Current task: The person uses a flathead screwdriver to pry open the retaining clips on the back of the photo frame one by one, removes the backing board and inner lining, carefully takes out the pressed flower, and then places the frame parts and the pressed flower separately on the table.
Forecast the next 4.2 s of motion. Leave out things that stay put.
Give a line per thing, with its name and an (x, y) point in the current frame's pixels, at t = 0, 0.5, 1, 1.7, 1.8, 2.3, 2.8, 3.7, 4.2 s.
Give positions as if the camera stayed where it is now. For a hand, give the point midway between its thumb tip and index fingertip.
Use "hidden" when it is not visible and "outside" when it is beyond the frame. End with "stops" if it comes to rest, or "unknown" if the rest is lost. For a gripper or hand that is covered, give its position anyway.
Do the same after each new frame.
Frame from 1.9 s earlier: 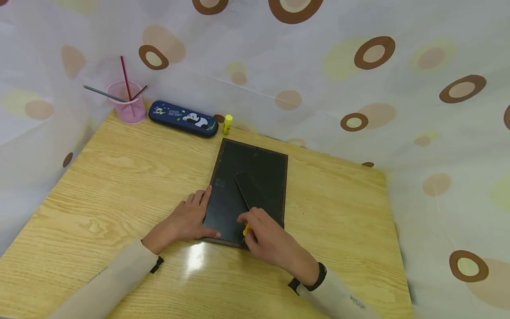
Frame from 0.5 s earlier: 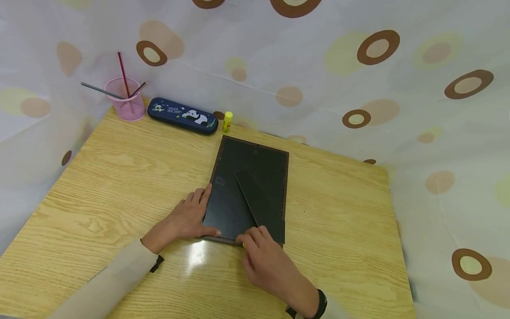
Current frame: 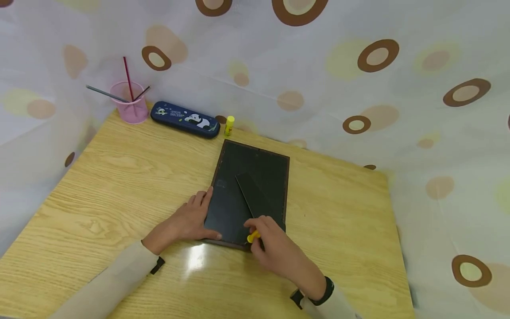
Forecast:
yellow-handled flathead screwdriver: (251, 239) (251, 236) (262, 219) (255, 193) (256, 188) (267, 156) (265, 158) (261, 155) (259, 158)
right hand: (255, 230) (253, 229) (261, 211) (262, 189) (264, 184) (271, 163) (268, 163) (265, 161) (264, 164)

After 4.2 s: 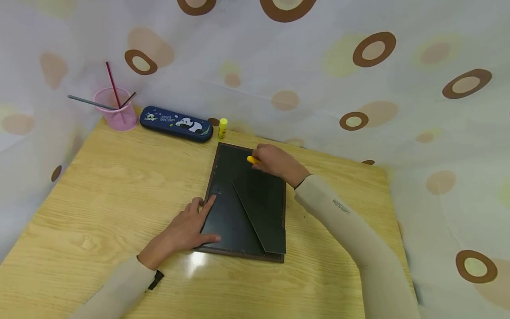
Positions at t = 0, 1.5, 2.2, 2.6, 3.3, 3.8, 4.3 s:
yellow-handled flathead screwdriver: (255, 160) (258, 166) (261, 164) (269, 161) (283, 161) (296, 163) (301, 165)
right hand: (260, 166) (263, 169) (265, 167) (272, 164) (286, 164) (299, 165) (305, 167)

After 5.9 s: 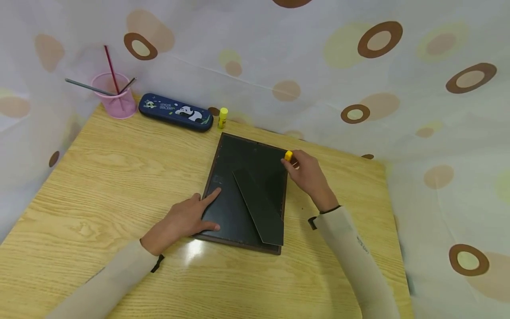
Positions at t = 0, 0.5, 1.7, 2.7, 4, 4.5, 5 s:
yellow-handled flathead screwdriver: (288, 159) (290, 166) (288, 161) (297, 145) (254, 215) (254, 214) (254, 211)
left hand: (228, 206) (227, 205) (241, 211) (245, 214) stops
right hand: (289, 162) (291, 168) (290, 165) (298, 144) (256, 212) stops

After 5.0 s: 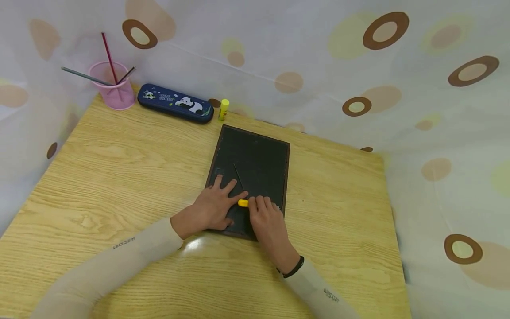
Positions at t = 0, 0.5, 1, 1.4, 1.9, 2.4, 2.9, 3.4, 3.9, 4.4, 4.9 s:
yellow-handled flathead screwdriver: (256, 204) (255, 203) (256, 200) (262, 199) (276, 196) (287, 194) (297, 196) (300, 199) (299, 196) (299, 186) (317, 173)
right hand: (259, 202) (261, 202) (263, 199) (266, 199) (278, 198) (288, 199) (296, 197) (301, 198) (300, 196) (301, 187) (318, 173)

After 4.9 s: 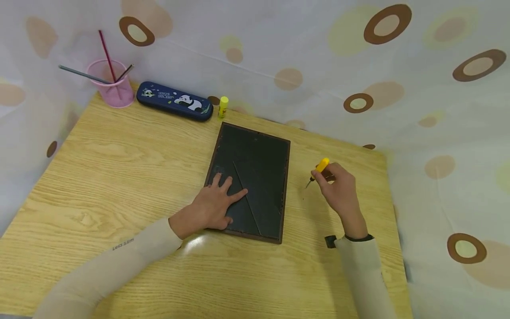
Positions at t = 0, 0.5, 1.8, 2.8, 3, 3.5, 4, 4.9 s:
yellow-handled flathead screwdriver: (317, 172) (319, 145) (250, 126) (254, 127) stops
left hand: (247, 204) (247, 204) (247, 206) (248, 205) (247, 205) (249, 203) (258, 201) (259, 192)
right hand: (318, 172) (320, 147) (254, 126) (271, 132) (282, 140) (291, 179) (287, 193) (288, 195)

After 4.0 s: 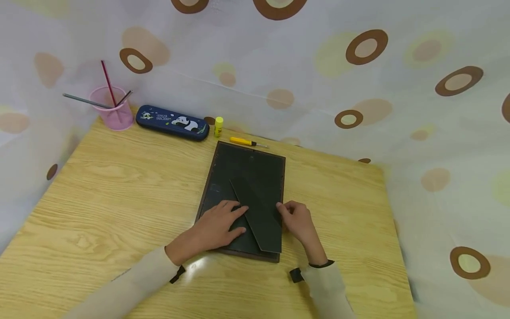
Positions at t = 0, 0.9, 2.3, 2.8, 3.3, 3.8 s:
left hand: (253, 216) (254, 207) (251, 205) (227, 213) (209, 232) (210, 226)

